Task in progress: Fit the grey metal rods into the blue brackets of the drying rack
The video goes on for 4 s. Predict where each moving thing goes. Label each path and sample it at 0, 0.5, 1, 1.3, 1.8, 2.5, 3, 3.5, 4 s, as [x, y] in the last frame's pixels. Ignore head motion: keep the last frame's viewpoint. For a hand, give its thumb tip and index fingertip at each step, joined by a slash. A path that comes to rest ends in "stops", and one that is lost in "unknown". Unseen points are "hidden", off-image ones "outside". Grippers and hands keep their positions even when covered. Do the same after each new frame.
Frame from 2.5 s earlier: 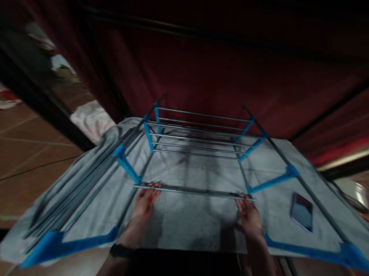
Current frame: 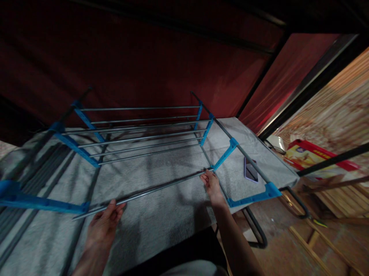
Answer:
grey metal rod: [152, 189] [153, 189] [167, 187] [166, 186] [168, 183] stops
left hand: [119, 203]/[112, 207] [119, 200]/[113, 204] [117, 198]/[114, 209] [117, 198]/[118, 206] [86, 219]/[74, 217] [87, 216]/[86, 207] [87, 218]/[87, 211] stops
right hand: [206, 170]/[208, 173] [205, 172]/[206, 173] [181, 192]/[182, 185] [162, 195]/[156, 190] [165, 191]/[157, 189] [167, 191]/[159, 189] [165, 191]/[158, 189] stops

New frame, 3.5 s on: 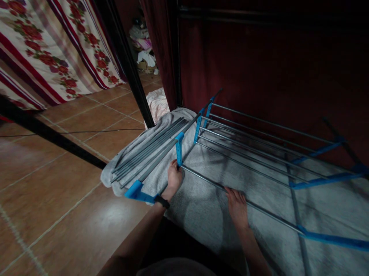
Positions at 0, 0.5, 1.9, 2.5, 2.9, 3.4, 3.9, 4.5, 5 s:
left hand: [180, 170]/[183, 164] [181, 170]/[184, 166] [184, 170]/[180, 162] [228, 163]/[233, 159] [232, 162]/[235, 158] [235, 159]/[235, 159] stops
right hand: [229, 197]/[223, 189] [229, 196]/[224, 190] [235, 191]/[233, 183] [290, 194]/[295, 189] [295, 192]/[298, 188] [292, 190]/[297, 187] [292, 191]/[296, 188] [291, 192]/[299, 188] [291, 191]/[298, 191]

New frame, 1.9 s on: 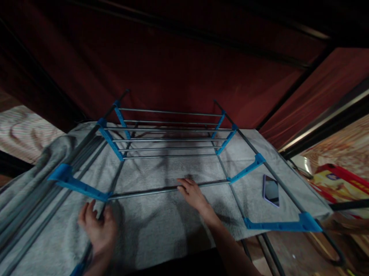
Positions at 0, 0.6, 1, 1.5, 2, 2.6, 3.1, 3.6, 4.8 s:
left hand: [111, 205]/[102, 199] [167, 165]/[170, 159] [172, 160]/[174, 156] [173, 157]/[174, 156] [173, 157]/[174, 156] [173, 157]/[176, 156] [174, 158]/[176, 158] [172, 159]/[170, 159] [171, 156]/[171, 157]
right hand: [180, 188]/[177, 181] [218, 162]/[220, 157] [220, 158]/[221, 155] [218, 158]/[221, 154] [219, 159]/[221, 155] [219, 160]/[222, 154] [219, 160]/[222, 156] [218, 160]/[222, 157] [215, 158]/[220, 156]

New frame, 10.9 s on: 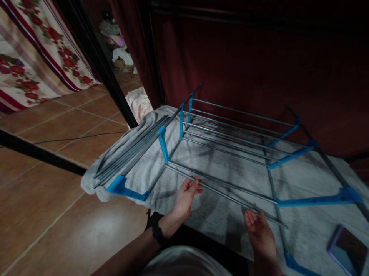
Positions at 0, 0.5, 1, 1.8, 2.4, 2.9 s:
grey metal rod: [222, 194] [199, 156] [241, 178] [199, 186] [205, 189] [207, 191]
left hand: [199, 180]/[199, 180] [228, 187]/[230, 177] [223, 182]/[229, 177] [206, 190]/[210, 187] [185, 185]/[186, 184] [178, 185]/[178, 183]
right hand: [259, 211]/[254, 213] [237, 202]/[235, 202] [236, 202]/[232, 200] [256, 202]/[257, 203] [257, 201]/[260, 209] [260, 204]/[262, 209]

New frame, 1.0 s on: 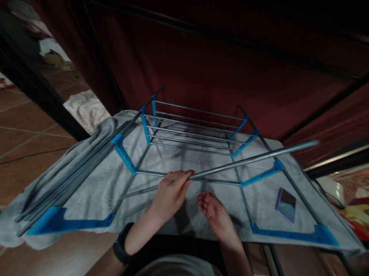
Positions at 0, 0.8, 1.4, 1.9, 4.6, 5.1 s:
grey metal rod: [205, 173] [173, 191] [180, 191] [182, 193] [194, 195] [195, 195]
left hand: [189, 180]/[195, 174] [181, 193]/[185, 188] [158, 194]/[160, 192] [150, 196]/[150, 193] [144, 188]/[139, 190] [148, 188]/[143, 191]
right hand: [206, 196]/[203, 195] [224, 190]/[225, 191] [226, 189]/[229, 195] [228, 191]/[230, 195] unknown

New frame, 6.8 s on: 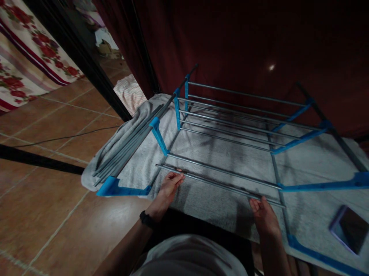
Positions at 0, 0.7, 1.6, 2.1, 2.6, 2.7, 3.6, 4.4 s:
grey metal rod: [216, 182] [213, 184] [209, 181] [208, 179] [207, 179] [208, 180] [179, 155] [216, 179]

